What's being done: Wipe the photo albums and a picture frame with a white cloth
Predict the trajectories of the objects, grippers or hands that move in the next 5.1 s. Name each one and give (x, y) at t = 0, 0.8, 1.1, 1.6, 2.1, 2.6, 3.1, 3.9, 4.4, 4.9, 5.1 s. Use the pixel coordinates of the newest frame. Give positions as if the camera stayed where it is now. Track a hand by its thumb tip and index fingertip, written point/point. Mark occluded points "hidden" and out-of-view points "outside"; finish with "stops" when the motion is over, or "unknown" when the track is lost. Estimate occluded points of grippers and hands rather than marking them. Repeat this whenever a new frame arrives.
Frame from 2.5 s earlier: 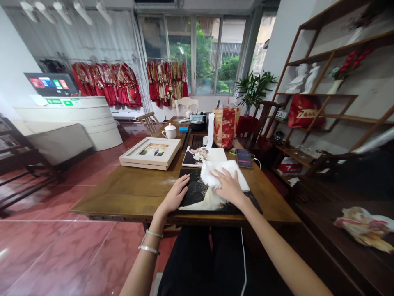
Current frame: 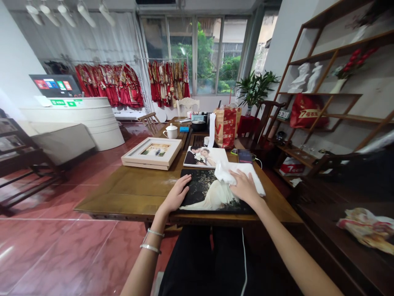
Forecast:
white cloth: (240, 176) (238, 186) (224, 179) (235, 192) (206, 208) (234, 182) (202, 169) (233, 203) (239, 173) (238, 193) (239, 175)
right hand: (232, 185)/(226, 173) (237, 199)/(227, 182) (216, 191)/(212, 176) (235, 209)/(223, 189) (194, 227)/(188, 203) (229, 190)/(224, 180) (194, 175)/(193, 168) (241, 231)/(218, 204) (234, 183)/(227, 171) (239, 214)/(222, 192) (231, 187)/(224, 172)

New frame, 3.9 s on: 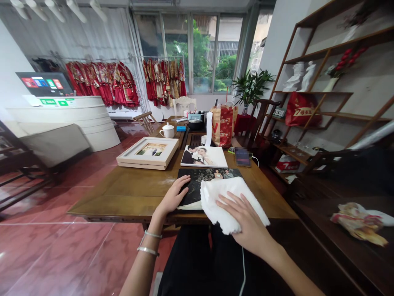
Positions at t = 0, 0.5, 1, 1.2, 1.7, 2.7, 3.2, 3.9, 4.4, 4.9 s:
white cloth: (231, 202) (237, 172) (235, 191) (236, 174) (238, 197) (235, 192) (233, 175) (230, 169) (231, 192) (228, 172)
right hand: (239, 230)/(216, 204) (232, 181)/(225, 169) (237, 213)/(220, 191) (229, 185)/(222, 171) (238, 221)/(220, 194) (236, 215)/(217, 191) (226, 187)/(219, 172) (223, 178)/(217, 166) (233, 215)/(215, 192) (221, 187)/(214, 172)

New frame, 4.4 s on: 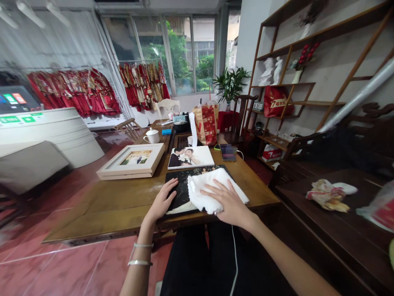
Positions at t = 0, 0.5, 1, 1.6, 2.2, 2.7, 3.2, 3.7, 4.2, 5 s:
white cloth: (215, 189) (212, 170) (214, 174) (224, 192) (208, 173) (215, 182) (193, 207) (213, 178) (190, 172) (194, 209)
left hand: (176, 191)/(180, 182) (176, 191)/(180, 182) (175, 192)/(180, 183) (175, 192)/(179, 183) (175, 192)/(179, 183) (174, 192)/(179, 183) (169, 185)/(174, 179) (176, 191)/(179, 184) (177, 192)/(179, 186) (171, 187)/(177, 182)
right hand: (218, 211)/(201, 192) (207, 186)/(199, 172) (214, 188)/(202, 175) (228, 214)/(207, 192) (200, 186)/(195, 172) (213, 197)/(201, 182) (178, 230)/(176, 201) (206, 188)/(200, 176) (186, 184)/(180, 174) (184, 237)/(175, 210)

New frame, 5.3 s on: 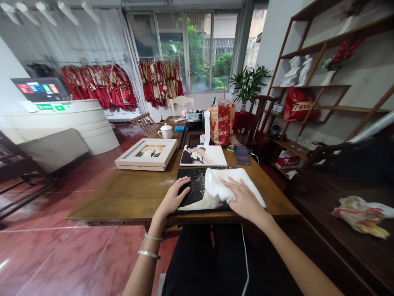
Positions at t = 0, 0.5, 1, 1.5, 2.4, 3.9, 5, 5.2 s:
white cloth: (233, 185) (239, 191) (231, 167) (242, 194) (234, 192) (221, 173) (213, 207) (235, 189)
right hand: (232, 201)/(220, 183) (241, 209)/(220, 187) (229, 178)/(218, 167) (247, 217)/(224, 194) (237, 215)/(215, 192) (213, 185)/(207, 172) (210, 229)/(196, 210) (228, 200)/(221, 185)

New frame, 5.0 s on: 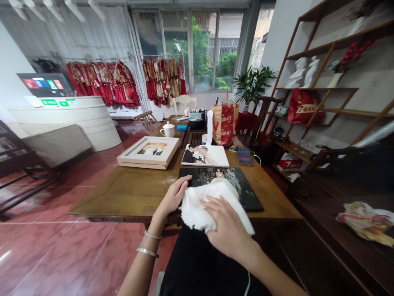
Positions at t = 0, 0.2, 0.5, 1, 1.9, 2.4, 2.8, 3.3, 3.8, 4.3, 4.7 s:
white cloth: (214, 207) (237, 190) (216, 171) (220, 170) (233, 178) (241, 191) (237, 181) (238, 179) (228, 180) (223, 194) (222, 181)
left hand: (187, 182)/(193, 178) (191, 188)/(195, 181) stops
right hand: (211, 229)/(197, 209) (230, 200)/(223, 185) (205, 175)/(205, 170) (215, 178)/(211, 169) (235, 191)/(222, 176) (247, 214)/(224, 192) (238, 195)/(224, 179) (238, 195)/(224, 178) (226, 194)/(213, 178) (219, 215)/(207, 192) (218, 195)/(209, 178)

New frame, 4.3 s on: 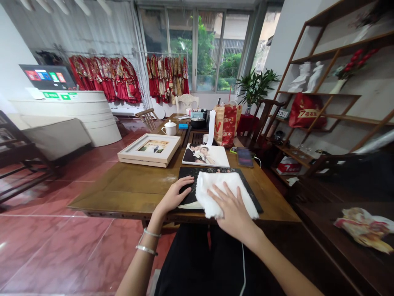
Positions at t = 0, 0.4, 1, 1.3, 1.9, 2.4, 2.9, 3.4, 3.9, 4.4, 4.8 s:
white cloth: (224, 194) (223, 181) (223, 206) (221, 193) (231, 197) (200, 166) (233, 170) (221, 202) (216, 171) (238, 194) (237, 170)
right hand: (219, 215)/(207, 191) (218, 195)/(210, 178) (215, 225)/(203, 199) (208, 203)/(205, 185) (224, 212)/(213, 193) (192, 170)/(192, 169) (226, 175)/(222, 167) (232, 228)/(205, 206) (212, 183)/(202, 169) (244, 216)/(222, 194) (231, 177)/(223, 166)

